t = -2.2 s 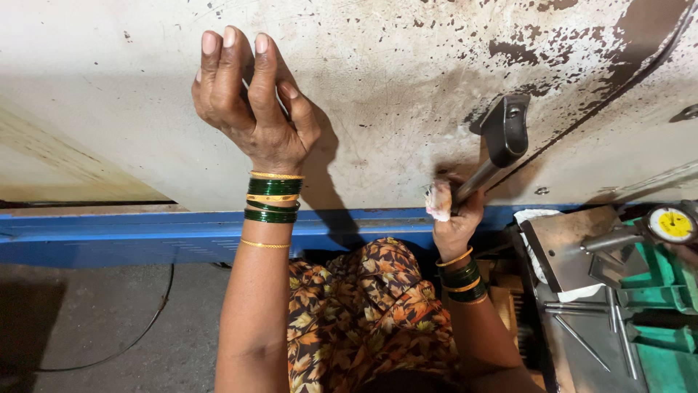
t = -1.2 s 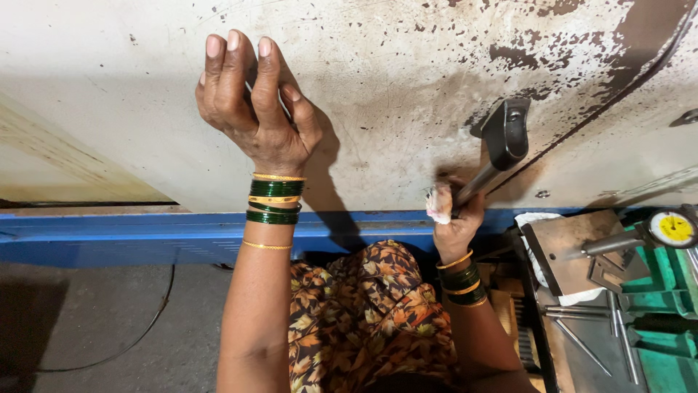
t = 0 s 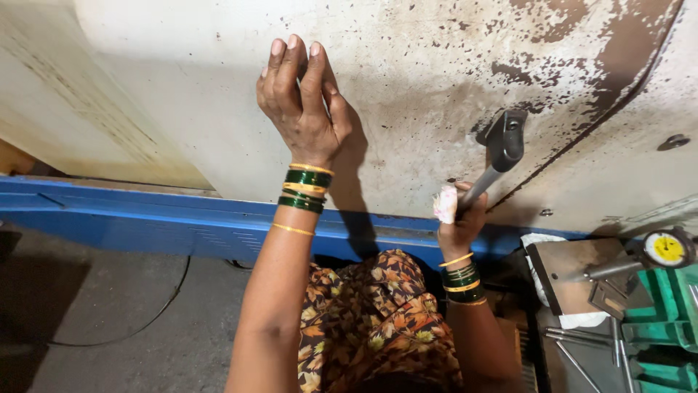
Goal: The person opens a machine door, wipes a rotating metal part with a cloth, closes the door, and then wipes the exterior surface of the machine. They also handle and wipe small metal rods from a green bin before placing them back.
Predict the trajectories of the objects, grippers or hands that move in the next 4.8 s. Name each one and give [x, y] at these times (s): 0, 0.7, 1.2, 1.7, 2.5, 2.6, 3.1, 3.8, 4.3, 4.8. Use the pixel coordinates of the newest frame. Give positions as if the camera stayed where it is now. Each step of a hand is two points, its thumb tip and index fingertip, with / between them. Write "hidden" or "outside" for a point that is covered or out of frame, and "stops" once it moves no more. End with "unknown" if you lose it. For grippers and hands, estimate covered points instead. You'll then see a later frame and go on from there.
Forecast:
left hand: [332, 87]/[316, 48] [506, 179]/[494, 164] [513, 152]/[498, 177] [510, 150]/[493, 177] [508, 154]/[495, 179] stops
right hand: [445, 194]/[458, 187] [459, 190]/[472, 172] [443, 192]/[453, 179] [440, 201]/[444, 187] [432, 202]/[453, 183] [437, 197]/[472, 178] [448, 192]/[483, 169] [443, 205]/[446, 188] stops

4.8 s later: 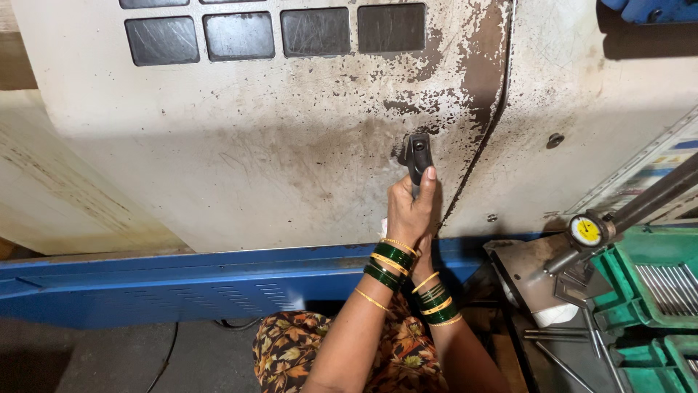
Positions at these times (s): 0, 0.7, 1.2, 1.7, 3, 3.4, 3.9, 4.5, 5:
cream sliding machine door with windows and black handle: [275, 127] [275, 127] [275, 127] [275, 127] [275, 127] [275, 127] [271, 132] [222, 128] [113, 133]
left hand: [433, 170]/[432, 194] [432, 169]/[429, 192] [431, 169]/[429, 191] [431, 167]/[430, 189] [431, 167]/[429, 191] [428, 166]/[426, 191] [423, 171]/[420, 197] [362, 170]/[364, 194] [275, 175]/[287, 187]
right hand: [398, 221]/[402, 207] [397, 226]/[394, 215] [399, 223]/[395, 213] [398, 224]/[394, 214] [395, 225]/[392, 215] [394, 225]/[395, 209] [416, 225]/[396, 214] [383, 295]/[383, 285] [378, 309]/[365, 301]

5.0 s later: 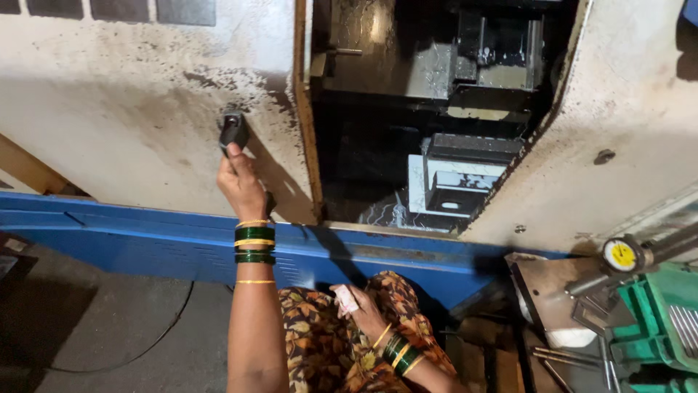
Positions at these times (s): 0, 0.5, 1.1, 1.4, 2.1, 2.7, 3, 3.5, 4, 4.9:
cream sliding machine door with windows and black handle: [93, 87] [35, 69] [52, 65] [30, 83] stops
small machined steel rod: [345, 51] [345, 51] [345, 51] [407, 57] [463, 118] [568, 286] [629, 384] outside outside [602, 389]
left hand: [232, 146]/[252, 160] [216, 159]/[213, 165] [234, 172]/[232, 184] [238, 171]/[237, 185] [218, 169]/[203, 169] [333, 252]/[308, 237] [422, 306]/[430, 300] [462, 340]/[468, 339] [475, 350]/[482, 350] [512, 370]/[519, 339]
right hand: [340, 300]/[332, 291] [389, 209]/[371, 205] [422, 91]/[415, 78] [403, 66]/[397, 67] [443, 122]/[448, 134] [514, 277]/[531, 278] [616, 352]/[631, 348] outside/[605, 387] [567, 380]/[565, 369] [632, 382]/[640, 363]

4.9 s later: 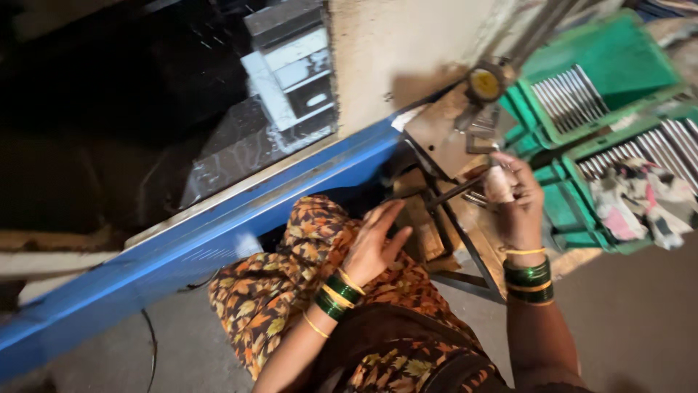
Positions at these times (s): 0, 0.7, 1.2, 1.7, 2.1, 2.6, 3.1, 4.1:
small steel rod: [464, 187] [265, 200] outside outside outside outside outside outside
left hand: [407, 230]/[400, 200] [267, 210]/[255, 210] outside outside outside outside stops
right hand: [491, 179]/[492, 160] [283, 211]/[274, 199] outside outside outside [155, 22]/outside [153, 25]/outside [155, 31]/outside

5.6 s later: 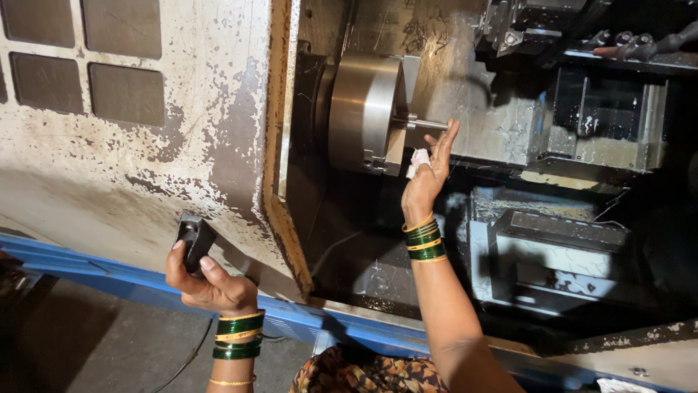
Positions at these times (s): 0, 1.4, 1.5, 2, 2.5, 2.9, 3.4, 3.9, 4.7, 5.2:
cream sliding machine door with windows and black handle: [24, 169] [30, 156] [52, 155] [203, 178] [294, 174] [304, 181] stops
small steel rod: [429, 124] [349, 165] [349, 165] hidden hidden hidden hidden hidden hidden hidden
left hand: [204, 259]/[176, 244] [204, 236]/[162, 216] [218, 242]/[176, 219] [333, 294]/[307, 274] [428, 318]/[417, 293] [419, 311]/[408, 294] [423, 309]/[413, 291] [418, 313]/[406, 289] outside outside
right hand: [417, 160]/[455, 120] [478, 153]/[496, 96] [588, 143]/[613, 100] outside outside unknown

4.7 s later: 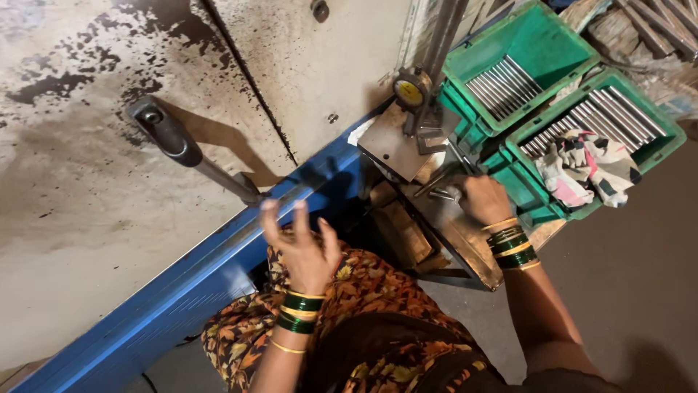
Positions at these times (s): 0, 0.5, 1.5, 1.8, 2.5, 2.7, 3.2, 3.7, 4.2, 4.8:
small machined steel rod: [443, 194] [441, 194] [433, 194] [382, 213] [290, 252] [286, 259] [316, 217] [412, 158] [415, 151] [420, 151]
left hand: [321, 219]/[295, 198] [369, 246]/[369, 231] [388, 232]/[388, 222] [372, 212]/[377, 204] [287, 264]/[280, 257] [283, 265]/[273, 267] [298, 235]/[299, 235] [385, 218]/[378, 202] [397, 221]/[394, 212] [413, 162]/[409, 154]
right hand: [461, 195]/[448, 181] [461, 203]/[452, 191] [449, 199]/[438, 183] [390, 222]/[383, 206] [299, 248]/[285, 242] [294, 257]/[281, 249] [331, 236]/[320, 230] [390, 165]/[403, 174] [391, 156]/[413, 164] [407, 165]/[405, 163]

